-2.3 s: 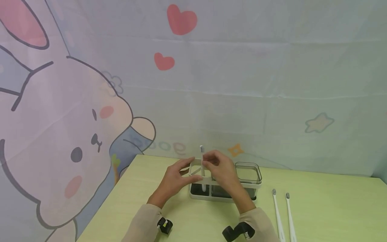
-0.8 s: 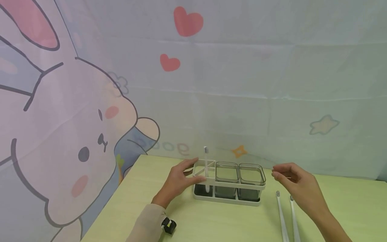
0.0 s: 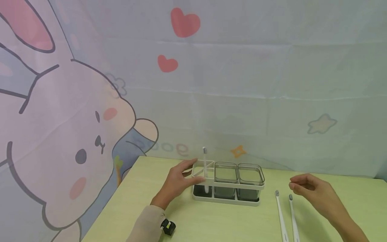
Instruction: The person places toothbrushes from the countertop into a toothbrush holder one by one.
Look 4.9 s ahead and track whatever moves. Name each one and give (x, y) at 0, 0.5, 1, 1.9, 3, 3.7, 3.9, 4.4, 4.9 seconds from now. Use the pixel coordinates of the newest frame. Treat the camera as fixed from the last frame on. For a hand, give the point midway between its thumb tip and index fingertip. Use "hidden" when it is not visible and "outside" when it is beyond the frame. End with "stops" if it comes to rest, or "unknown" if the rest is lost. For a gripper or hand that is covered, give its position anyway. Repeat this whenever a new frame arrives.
white toothbrush with gray bristles: (294, 220) (294, 220) (294, 220) (295, 222) (303, 218) (304, 214) (304, 212) (299, 199) (295, 186)
right hand: (283, 179) (284, 187) (286, 195) (283, 201) (285, 195) (286, 187) (287, 186) (288, 179) (289, 170)

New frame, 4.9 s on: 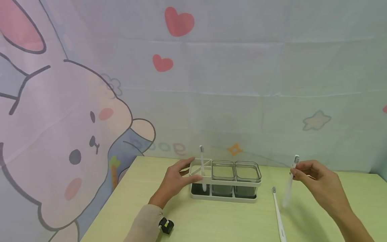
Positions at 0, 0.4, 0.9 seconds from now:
white toothbrush with gray bristles: (291, 182) (284, 178) hidden

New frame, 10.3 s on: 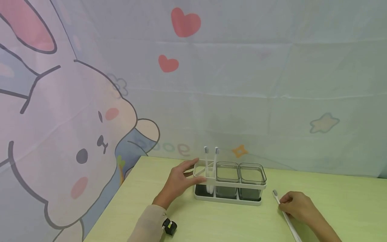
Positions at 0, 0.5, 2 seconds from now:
right hand: (273, 200) (275, 192) unknown

